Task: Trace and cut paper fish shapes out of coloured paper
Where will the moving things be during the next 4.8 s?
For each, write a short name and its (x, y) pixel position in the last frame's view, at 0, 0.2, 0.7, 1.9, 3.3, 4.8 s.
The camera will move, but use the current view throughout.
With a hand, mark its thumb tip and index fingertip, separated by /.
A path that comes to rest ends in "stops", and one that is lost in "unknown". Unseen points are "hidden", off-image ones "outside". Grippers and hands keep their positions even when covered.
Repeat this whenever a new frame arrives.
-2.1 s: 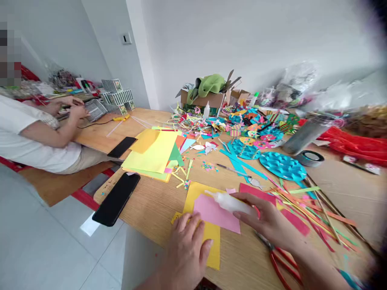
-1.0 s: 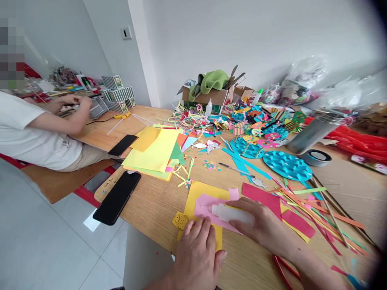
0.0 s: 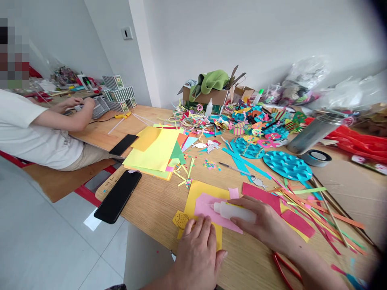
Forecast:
white plastic glue bottle: (233, 212) (229, 210) (231, 210) (229, 210) (231, 213) (229, 220)
right hand: (234, 217)/(224, 204) (231, 216)/(221, 203) (230, 214)/(223, 202) (228, 213)/(222, 200) (234, 219)/(222, 208) (233, 223)/(218, 211)

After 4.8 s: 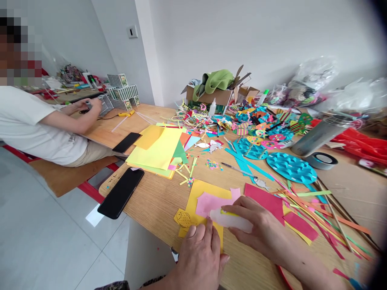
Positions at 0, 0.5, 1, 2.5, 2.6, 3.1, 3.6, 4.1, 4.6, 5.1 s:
white plastic glue bottle: (230, 220) (227, 219) (231, 216) (228, 210) (225, 213) (226, 219) (229, 212) (230, 218) (235, 217) (234, 216)
right hand: (235, 222)/(219, 210) (233, 223)/(218, 211) (235, 219)/(221, 206) (230, 214)/(222, 202) (227, 215)/(219, 204) (228, 223)/(218, 214) (230, 214)/(221, 203) (235, 221)/(221, 210) (236, 219)/(224, 208) (237, 220)/(224, 207)

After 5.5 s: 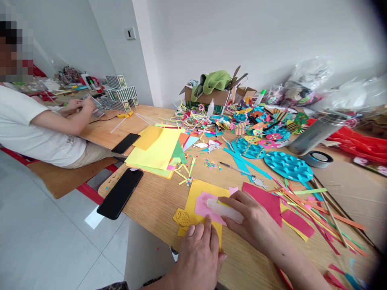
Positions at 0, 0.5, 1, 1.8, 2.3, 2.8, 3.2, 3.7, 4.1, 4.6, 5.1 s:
white plastic glue bottle: (225, 210) (236, 212) (247, 208) (248, 207) (250, 188) (246, 189) (247, 189) (253, 193) stops
small yellow paper with fish drawing: (182, 217) (182, 217) (182, 217) (185, 220) (184, 220) (185, 220) (186, 220) (186, 221) (188, 220) (208, 225) (241, 230)
left hand: (225, 255)/(215, 228) (224, 254)/(215, 227) (223, 249)/(219, 231) (178, 217)/(182, 205) (177, 217)/(182, 204) (177, 219)/(182, 213) (179, 220)/(181, 213) (179, 220)/(180, 216) (184, 224)/(185, 213) (210, 238)/(211, 217) (212, 194)/(216, 192)
right hand: (226, 215)/(217, 205) (236, 219)/(226, 207) (252, 215)/(251, 209) (253, 215)/(245, 202) (254, 194)/(251, 184) (249, 193)/(248, 183) (255, 188)/(256, 179) (259, 189)/(258, 181) (258, 195)/(254, 187) (217, 228)/(215, 237) (247, 235)/(240, 235)

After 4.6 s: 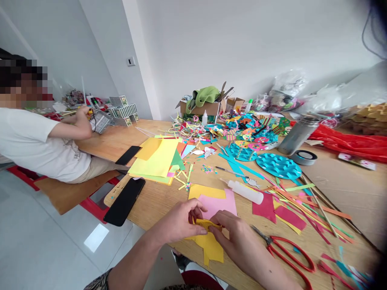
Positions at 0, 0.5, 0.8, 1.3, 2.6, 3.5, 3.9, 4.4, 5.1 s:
pink paper piece: (218, 205) (218, 205) (218, 209) (219, 210) (203, 197) (199, 191) (202, 188) stops
small yellow paper with fish drawing: (205, 223) (236, 226) (242, 225) (246, 227) (216, 217) (209, 202) (205, 204) stops
left hand: (207, 233)/(207, 214) (209, 196)/(213, 194) (214, 201)/(219, 201) (215, 206)/(218, 202) (199, 197)/(198, 193) (196, 193)/(196, 186) (201, 195)/(200, 185) (201, 193)/(201, 183) (199, 200)/(201, 184)
right hand: (213, 224)/(211, 232) (239, 228)/(236, 231) (245, 227)/(242, 231) (249, 231)/(246, 236) (219, 216)/(220, 220) (212, 200)/(217, 196) (207, 201)/(214, 199) (207, 202)/(215, 201) (207, 203)/(215, 202)

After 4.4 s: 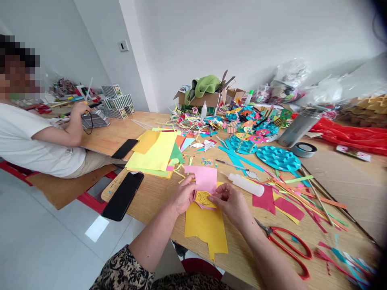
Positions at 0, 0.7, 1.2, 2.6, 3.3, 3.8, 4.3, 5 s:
left hand: (202, 187)/(202, 177) (200, 194)/(202, 178) (202, 196)/(203, 180) (202, 198)/(200, 177) (204, 197)/(200, 174) (211, 194)/(205, 181) (213, 198)/(207, 185) (210, 192)/(209, 188)
right hand: (209, 196)/(217, 194) (209, 196)/(216, 195) (208, 196)/(215, 195) (219, 188)/(221, 194) (207, 197)/(211, 194) (208, 196)/(212, 194) unknown

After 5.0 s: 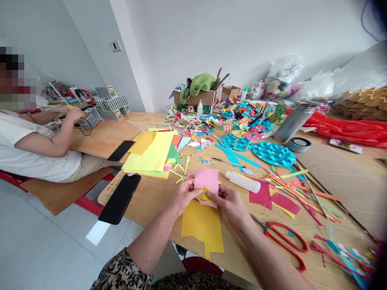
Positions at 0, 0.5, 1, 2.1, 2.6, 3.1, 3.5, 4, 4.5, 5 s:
white plastic glue bottle: (242, 181) (242, 181) (242, 181) (239, 179) (249, 172) (238, 180) (233, 185) (237, 185) (242, 187) (241, 187)
pink paper piece: (206, 183) (207, 182) (206, 184) (202, 175) (209, 170) (209, 175) stops
small yellow paper with fish drawing: (204, 194) (205, 194) (205, 193) (201, 180) (205, 183) (205, 183) (209, 185) stops
left hand: (207, 191)/(206, 187) (204, 185)/(204, 191) (206, 189)/(205, 192) (204, 177)/(203, 175) (210, 181)/(207, 178) (208, 177)/(201, 163) (212, 183)/(211, 173) (212, 183)/(210, 178) (211, 183)/(206, 178) (208, 178)/(205, 174)
right hand: (205, 193)/(206, 192) (204, 195)/(205, 191) (204, 194)/(205, 196) (239, 184)/(236, 171) (246, 178)/(242, 170) (241, 184)/(232, 176) (236, 189)/(224, 182) (240, 188)/(228, 182) (244, 189)/(233, 183) (242, 188)/(231, 185)

